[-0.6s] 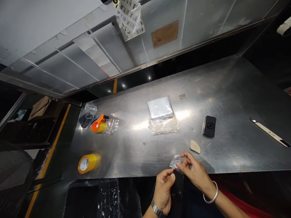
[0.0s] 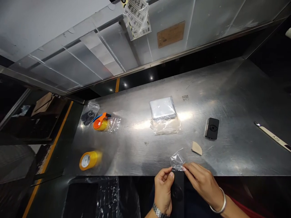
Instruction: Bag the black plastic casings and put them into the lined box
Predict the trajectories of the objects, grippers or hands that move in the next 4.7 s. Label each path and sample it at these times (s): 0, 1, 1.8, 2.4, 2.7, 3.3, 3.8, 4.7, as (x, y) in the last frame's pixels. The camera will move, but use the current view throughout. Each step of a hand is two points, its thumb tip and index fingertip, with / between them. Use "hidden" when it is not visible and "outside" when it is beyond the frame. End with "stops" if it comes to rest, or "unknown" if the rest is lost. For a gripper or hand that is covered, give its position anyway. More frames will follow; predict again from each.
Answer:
clear plastic bag: (177, 160) (178, 163) (173, 163) (175, 163) (174, 163) (175, 161) (169, 159) (170, 162)
black plastic casing: (177, 190) (175, 192) (173, 195) (173, 194) (172, 194) (173, 189) (168, 188) (168, 189)
left hand: (173, 172)/(173, 168) (169, 176)/(169, 173) (167, 175)/(167, 175) (165, 170)/(167, 172) (165, 171)/(170, 170) (171, 167)/(179, 174) (164, 168)/(170, 170) (164, 167)/(172, 174)
right hand: (186, 170)/(182, 170) (184, 181)/(182, 183) (182, 178)/(182, 182) (182, 180)/(181, 183) (180, 178)/(181, 183) (174, 165)/(168, 160) (167, 165)/(165, 162) (174, 167)/(176, 173)

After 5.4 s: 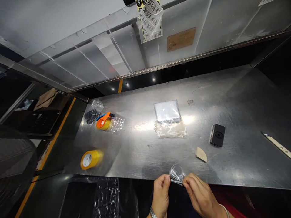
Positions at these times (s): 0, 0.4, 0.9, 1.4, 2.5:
clear plastic bag: (176, 174) (176, 167) (178, 165) (178, 169) (166, 195)
black plastic casing: (175, 199) (174, 196) (174, 195) (173, 194) (166, 197)
left hand: (169, 174)/(171, 185) (166, 174)/(172, 184) (166, 172)/(171, 184) (165, 174)/(171, 185) (167, 200)/(169, 188)
right hand: (186, 185)/(182, 187) (183, 183)/(181, 182) (184, 182)/(180, 179) (183, 189)/(182, 193) outside

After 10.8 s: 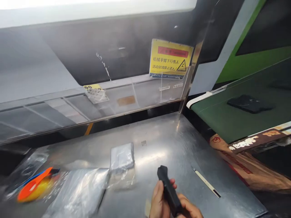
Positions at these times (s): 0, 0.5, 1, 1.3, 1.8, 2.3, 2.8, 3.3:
black plastic casing: (169, 190) (173, 210) outside outside outside outside outside outside
left hand: (162, 181)/(168, 179) (170, 201)/(165, 189) outside outside/(147, 209) outside/(136, 198) outside outside (123, 217)/(134, 212)
right hand: (179, 215)/(171, 208) (185, 205)/(178, 188) outside/(161, 207) outside/(154, 216) outside outside/(142, 214) outside outside

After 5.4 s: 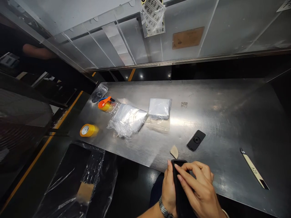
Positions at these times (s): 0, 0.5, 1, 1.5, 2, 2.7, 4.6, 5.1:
black plastic casing: (181, 187) (182, 187) (180, 185) (183, 184) (188, 190) (192, 196) (119, 178) (131, 185)
right hand: (181, 176)/(175, 164) (182, 179)/(173, 168) (189, 195)/(177, 188) (180, 195)/(182, 159) (190, 175)/(182, 170) (192, 188)/(192, 188) (123, 177)/(122, 174) (128, 181)/(127, 179)

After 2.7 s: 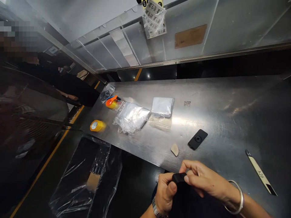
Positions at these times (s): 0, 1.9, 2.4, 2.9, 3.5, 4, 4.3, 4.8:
black plastic casing: (181, 185) (119, 165) (129, 172) (132, 170) (128, 156) (131, 157) (131, 158) (131, 160)
right hand: (182, 177)/(182, 179) (122, 164)/(121, 161) (126, 167)/(125, 166) (130, 162)/(128, 165) (132, 159)/(126, 152) (133, 161)/(129, 163) (138, 161)/(134, 161) (135, 150)/(137, 155)

